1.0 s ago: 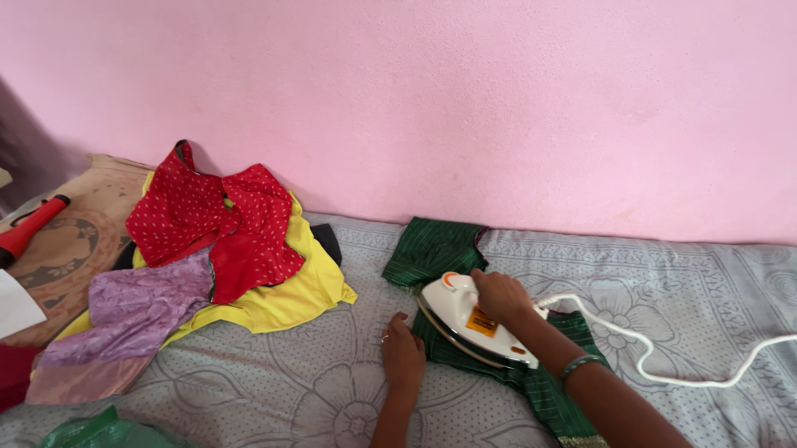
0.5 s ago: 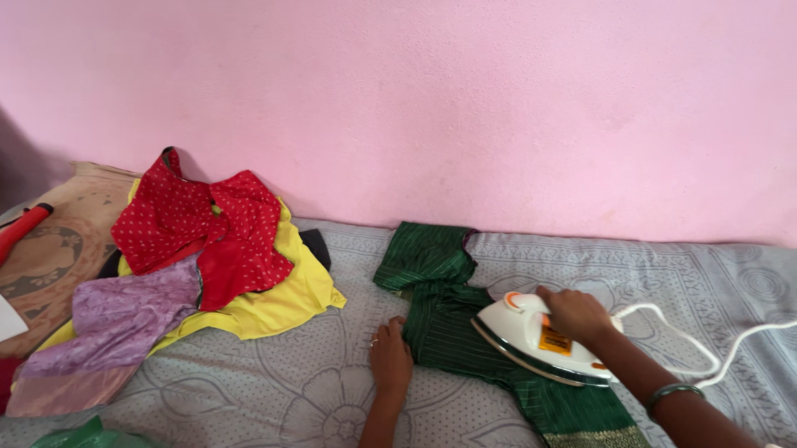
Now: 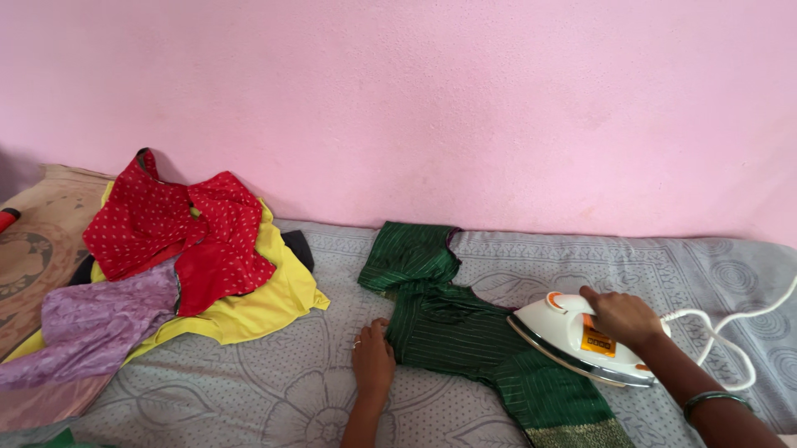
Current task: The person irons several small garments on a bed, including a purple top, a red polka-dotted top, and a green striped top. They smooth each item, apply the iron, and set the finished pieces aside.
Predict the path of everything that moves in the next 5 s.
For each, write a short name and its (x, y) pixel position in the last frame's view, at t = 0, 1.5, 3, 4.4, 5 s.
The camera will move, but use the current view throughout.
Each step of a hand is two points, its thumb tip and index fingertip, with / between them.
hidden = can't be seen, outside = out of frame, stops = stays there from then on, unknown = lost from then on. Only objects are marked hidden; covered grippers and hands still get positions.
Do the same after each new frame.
white electric iron: (585, 341) (653, 329) (653, 329) (580, 413) (550, 374)
green striped top: (458, 330) (440, 329) (488, 121) (456, 302) (456, 302)
left hand: (386, 348)/(384, 324) (393, 384)/(426, 388) (439, 149)/(447, 132) (438, 358)/(442, 344) (425, 359)/(434, 343)
right hand: (593, 314)/(588, 301) (501, 335)/(484, 293) (663, 168)/(636, 154) (587, 393)/(592, 369) (559, 345)/(557, 330)

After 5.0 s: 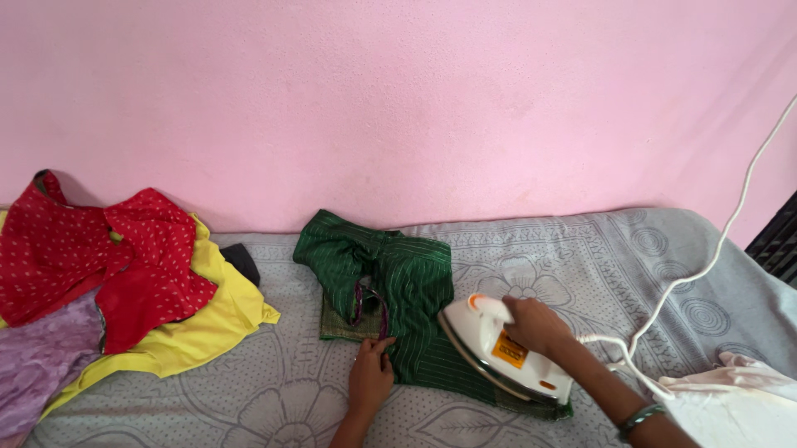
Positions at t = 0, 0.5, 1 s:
white electric iron: (503, 353) (485, 342) (504, 384)
right hand: (508, 325)/(506, 311) (489, 317)/(485, 305) (505, 366)/(488, 339)

